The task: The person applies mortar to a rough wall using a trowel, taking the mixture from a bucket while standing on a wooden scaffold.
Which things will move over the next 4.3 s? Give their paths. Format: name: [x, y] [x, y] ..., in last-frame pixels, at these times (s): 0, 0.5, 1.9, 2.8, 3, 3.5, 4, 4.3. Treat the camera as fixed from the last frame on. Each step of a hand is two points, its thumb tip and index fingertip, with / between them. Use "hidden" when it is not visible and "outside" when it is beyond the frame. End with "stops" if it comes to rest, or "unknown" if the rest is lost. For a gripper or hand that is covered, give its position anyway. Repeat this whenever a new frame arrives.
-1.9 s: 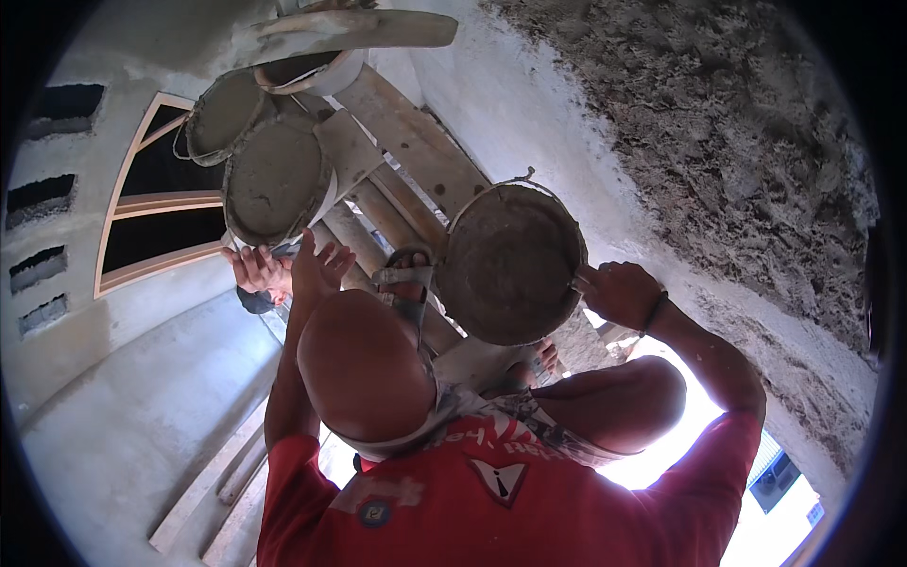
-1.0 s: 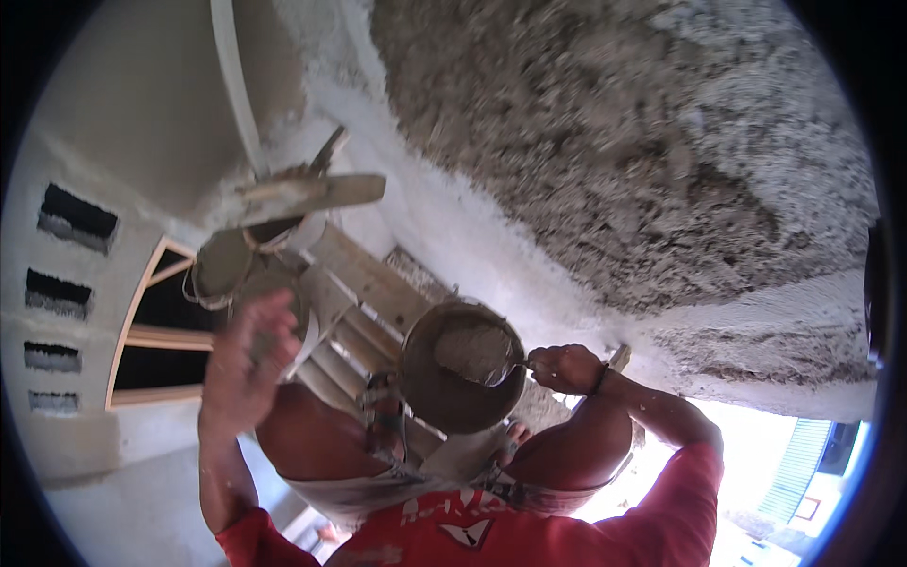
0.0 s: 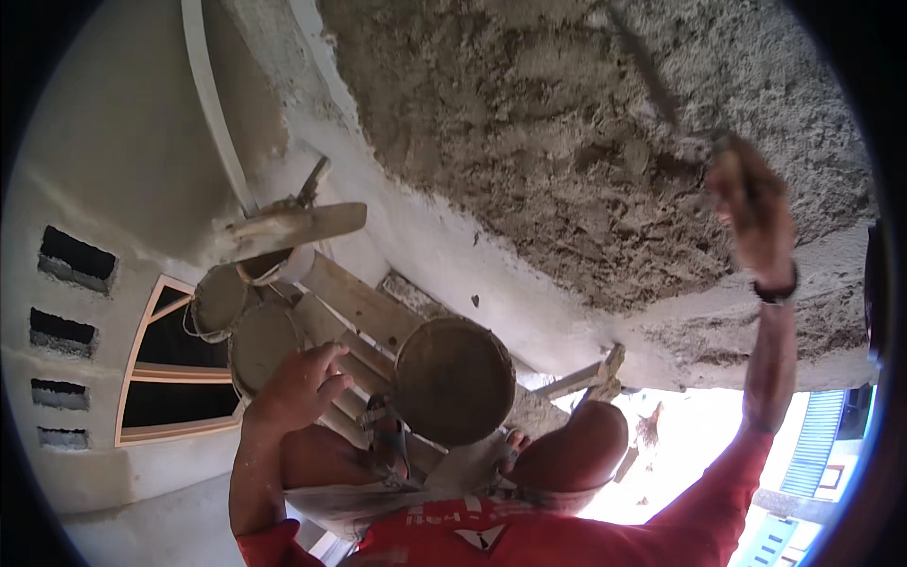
steel trowel with wooden handle: [672, 111] [516, 224] [746, 189] [464, 375] [471, 382] [488, 388] [520, 210] outside
left hand: [349, 382]/[345, 356] [371, 373]/[367, 344] [378, 359]/[374, 335] [368, 376]/[362, 347] [370, 375]/[364, 346] [381, 376]/[375, 348] [382, 352]/[373, 327] [371, 349]/[362, 326]
right hand: [711, 172]/[699, 148] [552, 253]/[551, 234] [774, 265]/[768, 226] [493, 383]/[489, 376] [502, 392]/[495, 382] [533, 395]/[528, 387] [624, 274]/[622, 234] unknown

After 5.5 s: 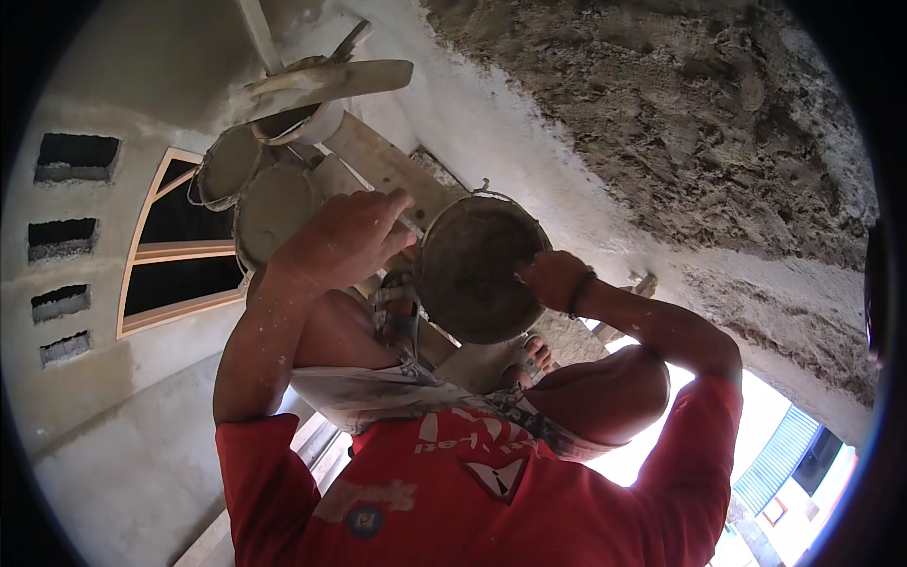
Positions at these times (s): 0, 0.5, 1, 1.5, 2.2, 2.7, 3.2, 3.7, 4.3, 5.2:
steel trowel with wooden handle: [507, 266] [498, 293] [524, 207] hidden outside [499, 252] [491, 274] [515, 276] [502, 282] hidden
left hand: [406, 239]/[405, 204] [399, 246]/[391, 214] [413, 244]/[403, 211] [416, 230]/[404, 195] [399, 228]/[389, 201] [404, 239]/[398, 203] [399, 246]/[394, 206] [398, 251]/[395, 212] [388, 258]/[385, 221] [464, 217]/[451, 203]
right hand: [537, 281]/[533, 276] [552, 306]/[542, 288] [578, 249]/[574, 220] unknown

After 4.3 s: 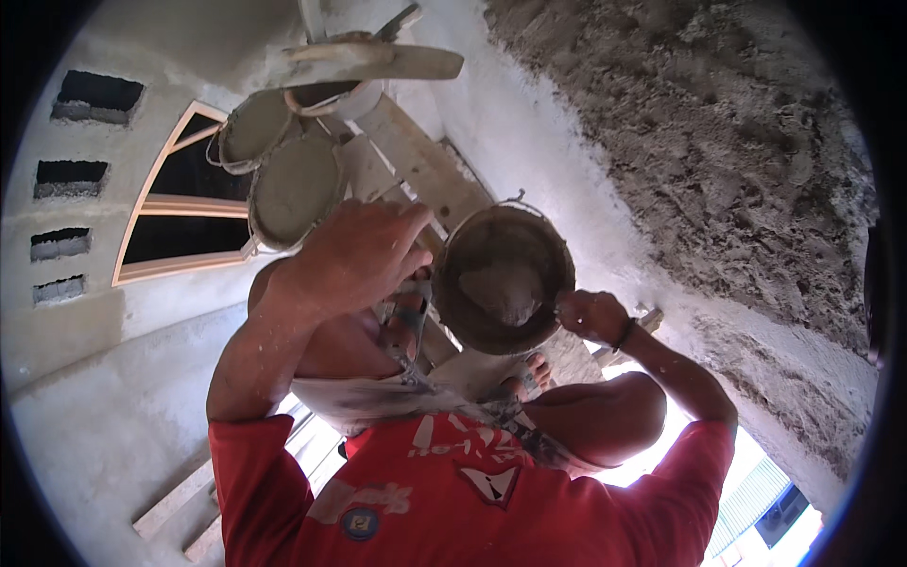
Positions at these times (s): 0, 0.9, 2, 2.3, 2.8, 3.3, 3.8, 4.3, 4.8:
steel trowel with wooden handle: [517, 295] hidden hidden hidden hidden hidden hidden [603, 216] [613, 292]
left hand: [418, 259]/[421, 219] [496, 226]/[485, 209] [501, 236]/[495, 210] [508, 233]/[503, 205] [522, 226]/[514, 205] [508, 209]/[497, 189] [495, 238]/[498, 217] [492, 246]/[494, 217] [492, 300]/[511, 254]

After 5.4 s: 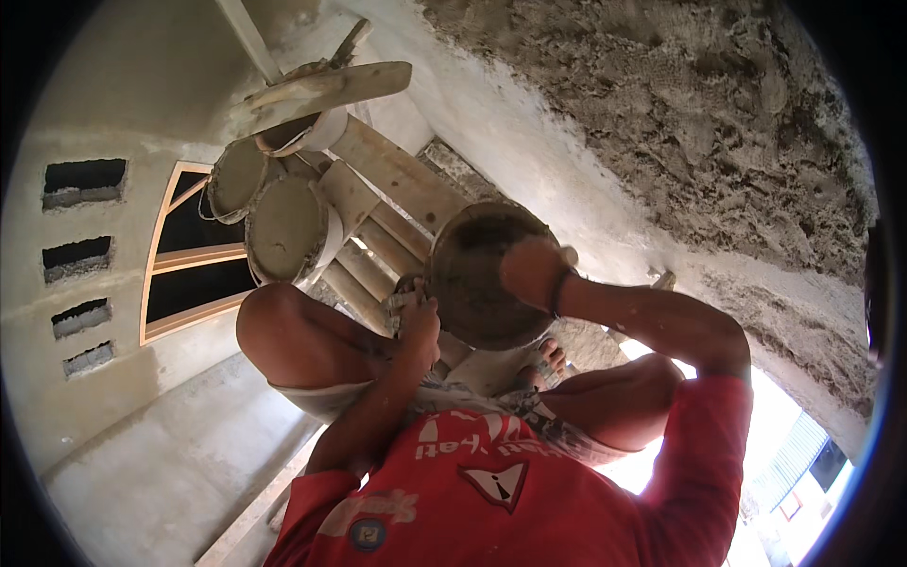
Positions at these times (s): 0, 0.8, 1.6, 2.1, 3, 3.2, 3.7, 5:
steel trowel with wooden handle: [496, 264] [503, 246] [533, 264] [528, 278] [523, 291] [564, 248] [655, 348] [786, 202]
mortar bucket with wire handle: [492, 276] [496, 273] [495, 277] [505, 273] [492, 283] [490, 277] [476, 319] [488, 272]
right hand: [520, 275]/[525, 273] [530, 266]/[536, 259] [562, 283]/[561, 277] [562, 296]/[565, 293] [562, 313]/[568, 292] [613, 297]/[616, 270] [777, 403]/[791, 321] [795, 277]/[812, 253]

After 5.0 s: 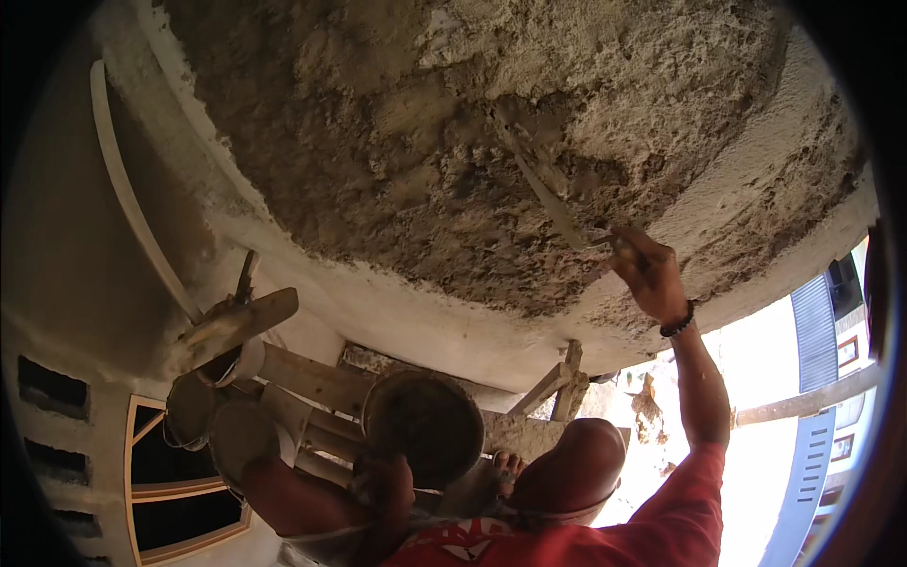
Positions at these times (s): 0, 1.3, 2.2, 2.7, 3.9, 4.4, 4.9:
steel trowel with wooden handle: [570, 224] [463, 286] [451, 402] [512, 380] [514, 354] [615, 178] [557, 291]
mortar bucket with wire handle: [422, 428] [417, 428] [437, 419] [441, 417] [447, 416] stops
left hand: [399, 458]/[367, 462] [374, 453]/[362, 453] [400, 449]/[392, 446] [407, 447]/[400, 448] [408, 443]/[397, 435] [421, 440]/[410, 430] [412, 439]/[401, 428]
right hand: [615, 261]/[616, 232] [540, 302]/[528, 292] [498, 408]/[491, 400] [538, 389]/[533, 381] [581, 387]/[576, 360] [717, 221]/[699, 206] [619, 315]/[613, 287]

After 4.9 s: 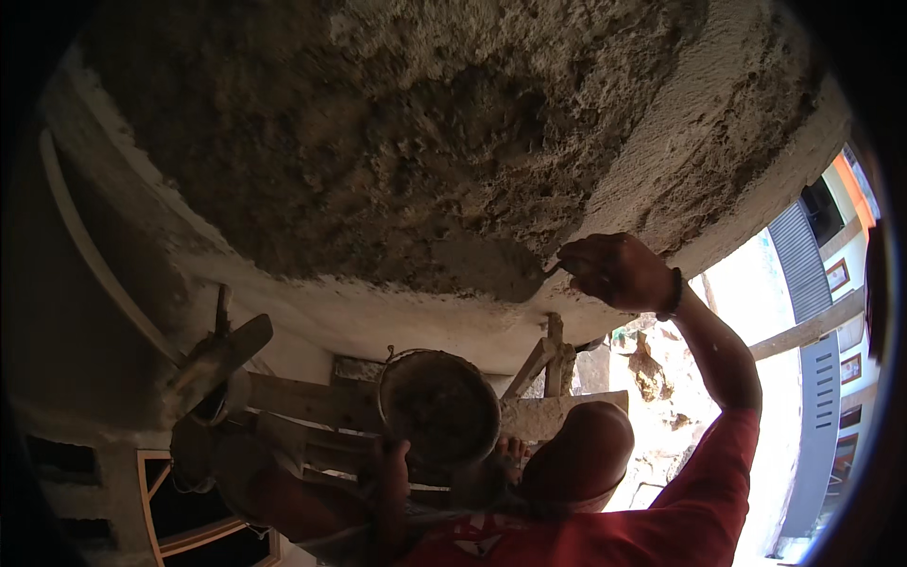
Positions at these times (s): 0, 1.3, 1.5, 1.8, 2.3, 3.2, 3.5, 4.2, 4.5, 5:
steel trowel with wooden handle: [510, 269] [587, 148] [427, 304] [433, 141] [469, 348] [459, 419] [505, 372] [460, 411] [434, 366] [281, 346]
right hand: [579, 282]/[568, 254] [681, 173]/[667, 137] [586, 270]/[556, 222] [526, 149]/[495, 146] [537, 344]/[523, 336] [492, 413]/[483, 407] [537, 376]/[531, 367] [499, 415]/[495, 400] [493, 376]/[484, 355] [484, 251]/[410, 197]

